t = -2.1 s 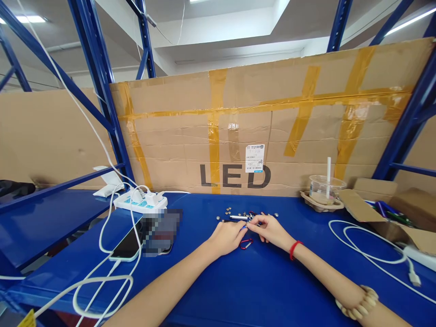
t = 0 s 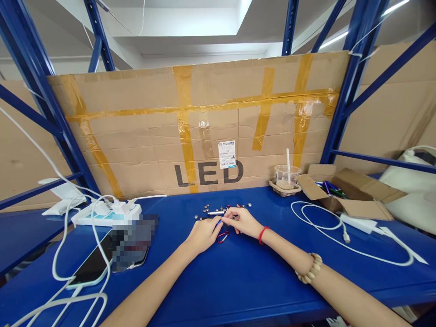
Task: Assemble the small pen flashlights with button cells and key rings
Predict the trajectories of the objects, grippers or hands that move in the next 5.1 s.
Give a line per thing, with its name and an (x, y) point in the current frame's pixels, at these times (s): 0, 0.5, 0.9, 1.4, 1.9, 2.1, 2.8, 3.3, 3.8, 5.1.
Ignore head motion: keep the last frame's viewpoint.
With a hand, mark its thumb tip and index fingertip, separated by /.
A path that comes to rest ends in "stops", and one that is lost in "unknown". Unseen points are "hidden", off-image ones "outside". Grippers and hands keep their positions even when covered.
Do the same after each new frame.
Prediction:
right hand: (221, 218)/(225, 221) (222, 218)/(226, 221) (222, 219)/(227, 222) (219, 219)/(228, 224) (217, 224)/(222, 224) (217, 226)/(222, 224) (218, 223)/(222, 223) (219, 223)/(222, 223) stops

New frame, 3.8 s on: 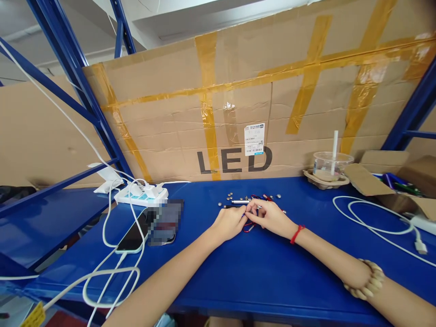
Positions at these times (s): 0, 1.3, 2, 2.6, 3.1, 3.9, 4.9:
right hand: (247, 213)/(248, 214) (248, 215)/(248, 214) (250, 216)/(248, 214) (249, 214)/(250, 212) (247, 213)/(248, 212) (250, 202)/(249, 202) (250, 205)/(251, 206)

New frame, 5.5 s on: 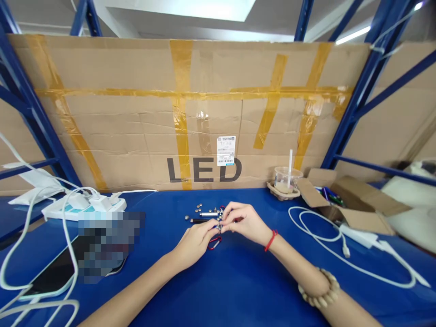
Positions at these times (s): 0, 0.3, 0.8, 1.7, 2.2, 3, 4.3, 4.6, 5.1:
blue pen flashlight: (216, 227) (213, 228) (211, 229) (208, 220) stops
red pen flashlight: hidden hidden hidden (237, 213) (236, 217) hidden (248, 227) stops
left hand: (217, 226)/(224, 231) (213, 231)/(221, 231) (211, 230)/(218, 230) (208, 220)/(214, 218) (209, 221)/(215, 218) (211, 220)/(217, 221) (208, 218)/(215, 220) (208, 219)/(215, 222) (209, 221)/(215, 218)
right hand: (219, 229)/(222, 229) (217, 228)/(224, 231) (212, 228)/(224, 232) (231, 212)/(231, 215) (231, 220)/(232, 219) (218, 220)/(218, 223) (216, 226)/(209, 218) (214, 228)/(207, 226) (212, 233)/(212, 233)

